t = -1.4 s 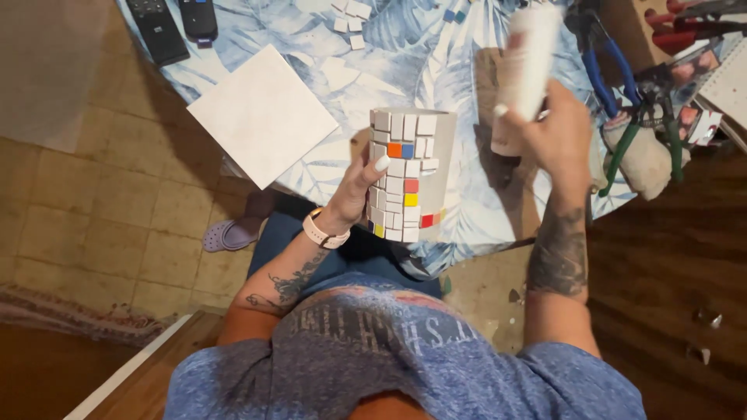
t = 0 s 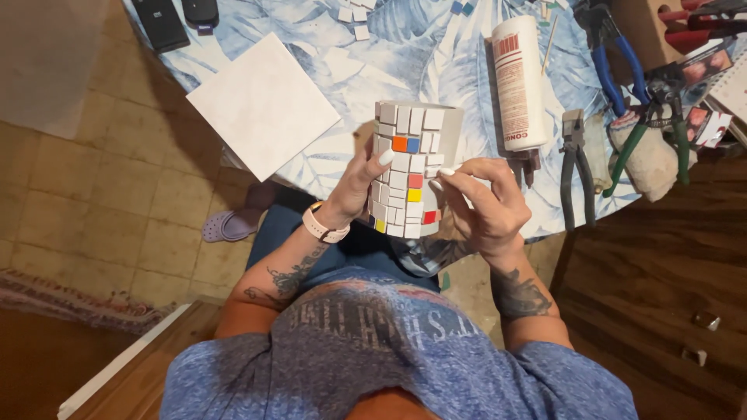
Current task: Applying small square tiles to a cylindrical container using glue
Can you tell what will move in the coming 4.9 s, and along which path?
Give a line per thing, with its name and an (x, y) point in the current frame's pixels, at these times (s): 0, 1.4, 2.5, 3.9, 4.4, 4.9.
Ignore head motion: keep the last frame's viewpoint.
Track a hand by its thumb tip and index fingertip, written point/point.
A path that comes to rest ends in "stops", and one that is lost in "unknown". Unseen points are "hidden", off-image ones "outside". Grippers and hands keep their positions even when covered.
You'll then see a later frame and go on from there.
right hand: (446, 174)/(446, 178) (445, 180)/(438, 179) (446, 176)/(437, 176) (458, 216)/(432, 171) (456, 213)/(433, 171) (479, 209)/(450, 171)

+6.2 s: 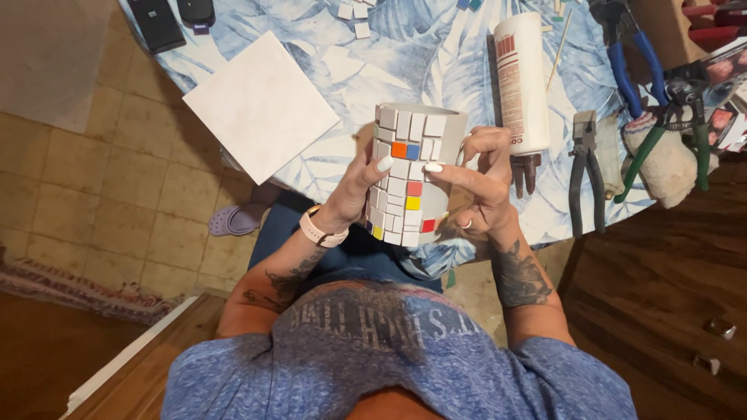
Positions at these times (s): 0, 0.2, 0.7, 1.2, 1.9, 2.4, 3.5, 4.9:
right hand: (466, 234)/(433, 170) (465, 233)/(432, 172) (464, 230)/(433, 172) (460, 230)/(433, 170) (515, 226)/(483, 165) (456, 185)/(466, 176) (473, 227)/(449, 171) (459, 234)/(429, 172)

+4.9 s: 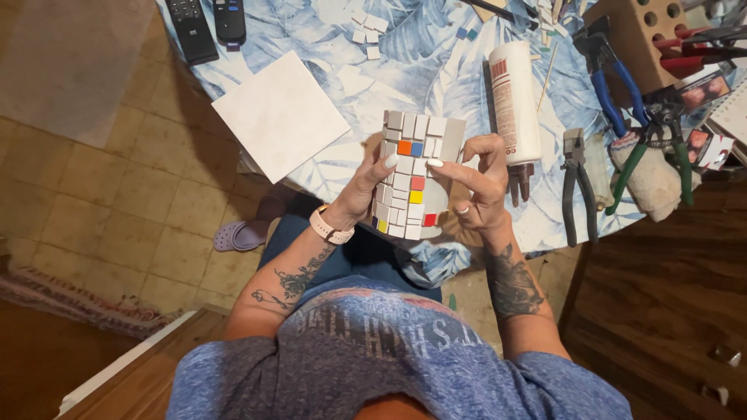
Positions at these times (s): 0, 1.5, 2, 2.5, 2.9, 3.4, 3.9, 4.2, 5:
right hand: (463, 217)/(435, 165) (475, 227)/(449, 175) (455, 229)/(437, 174) (459, 162)/(463, 156) (450, 164)/(461, 161) (447, 165)/(459, 164) (448, 166)/(460, 167) (447, 166)/(458, 168) (462, 200)/(435, 168)

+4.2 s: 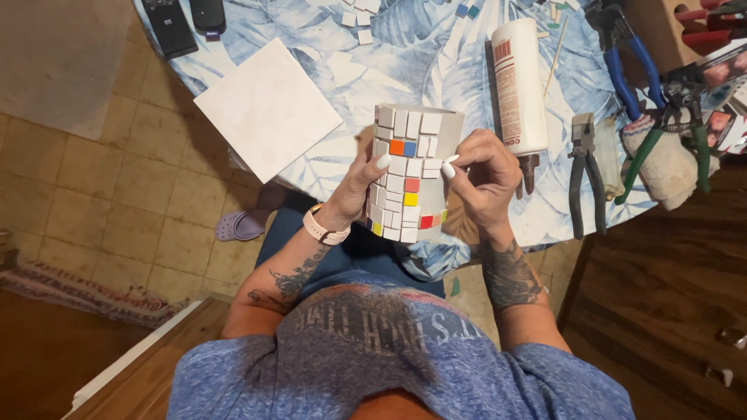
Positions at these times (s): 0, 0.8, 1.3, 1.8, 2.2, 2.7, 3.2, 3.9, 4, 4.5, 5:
right hand: (442, 165)/(454, 166) (457, 203)/(429, 167) (454, 204)/(429, 164) (464, 206)/(439, 166) (459, 228)/(442, 183) (441, 182)/(452, 170) (435, 181)/(448, 173) (435, 177)/(447, 172) (436, 178)/(448, 172) (449, 208)/(439, 180) (443, 208)/(430, 178)

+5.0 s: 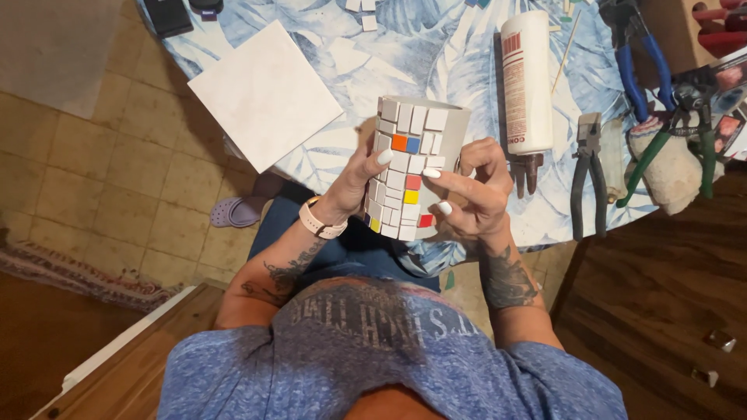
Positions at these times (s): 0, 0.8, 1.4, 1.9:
left hand: (390, 158)/(401, 113) (390, 152)/(400, 111) (382, 159)/(392, 122) (382, 165)/(394, 135)
right hand: (443, 208)/(431, 176) (447, 202)/(431, 175) (492, 192)/(494, 140) (468, 237)/(465, 195)

